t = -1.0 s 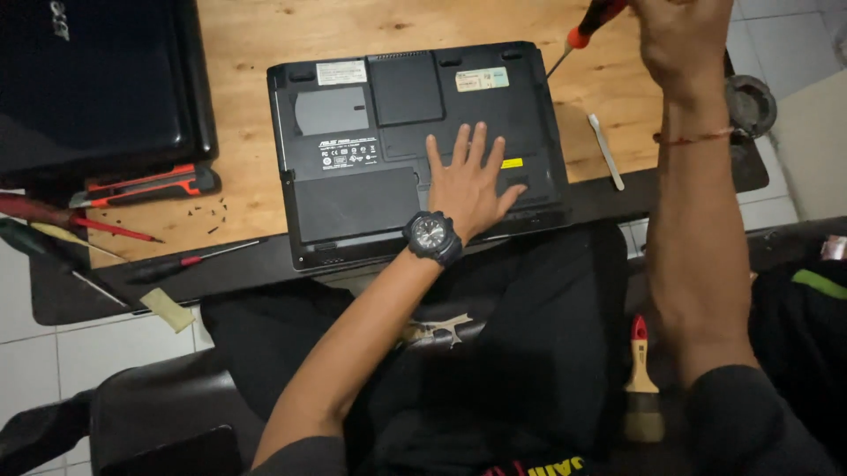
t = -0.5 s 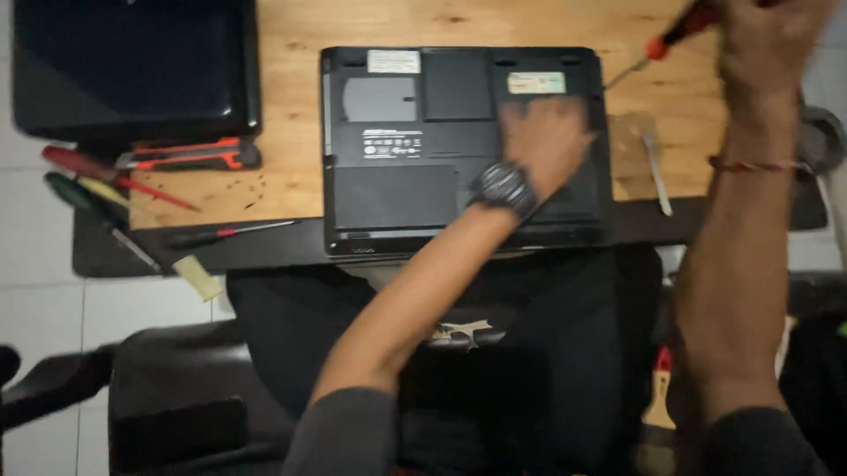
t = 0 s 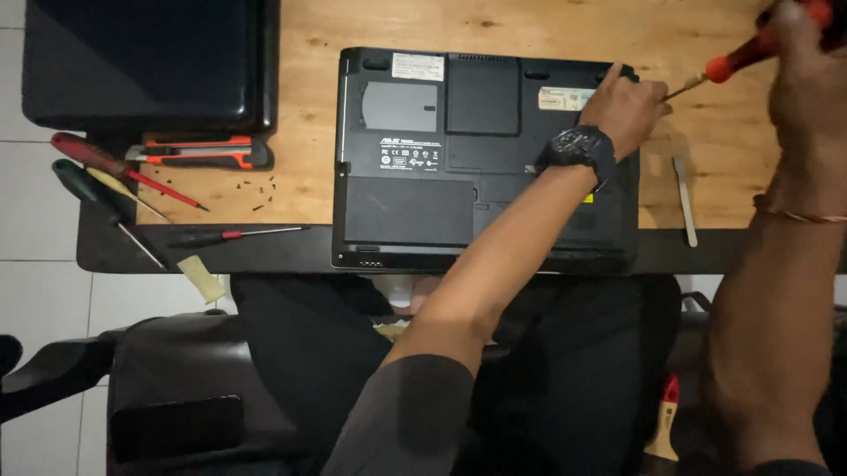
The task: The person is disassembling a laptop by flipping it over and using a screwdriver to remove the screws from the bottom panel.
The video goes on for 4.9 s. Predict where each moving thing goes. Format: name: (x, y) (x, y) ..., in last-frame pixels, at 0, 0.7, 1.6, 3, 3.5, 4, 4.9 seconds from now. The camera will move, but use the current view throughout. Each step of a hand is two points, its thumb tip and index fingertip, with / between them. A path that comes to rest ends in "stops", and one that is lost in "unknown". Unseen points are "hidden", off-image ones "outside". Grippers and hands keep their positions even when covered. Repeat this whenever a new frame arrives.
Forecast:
red and black screwdriver: (721, 67) (712, 71) (703, 78) hidden (709, 77) (653, 184) (630, 216)
left hand: (656, 106)/(660, 105) (667, 109)/(670, 94) (666, 104)/(663, 102) (596, 111)/(622, 75) (582, 125)/(581, 116) (280, 183)/(273, 199) (433, 207)/(399, 157)
right hand: (784, 1)/(782, 25) (766, 2)/outside (734, 15)/(761, 4) unknown

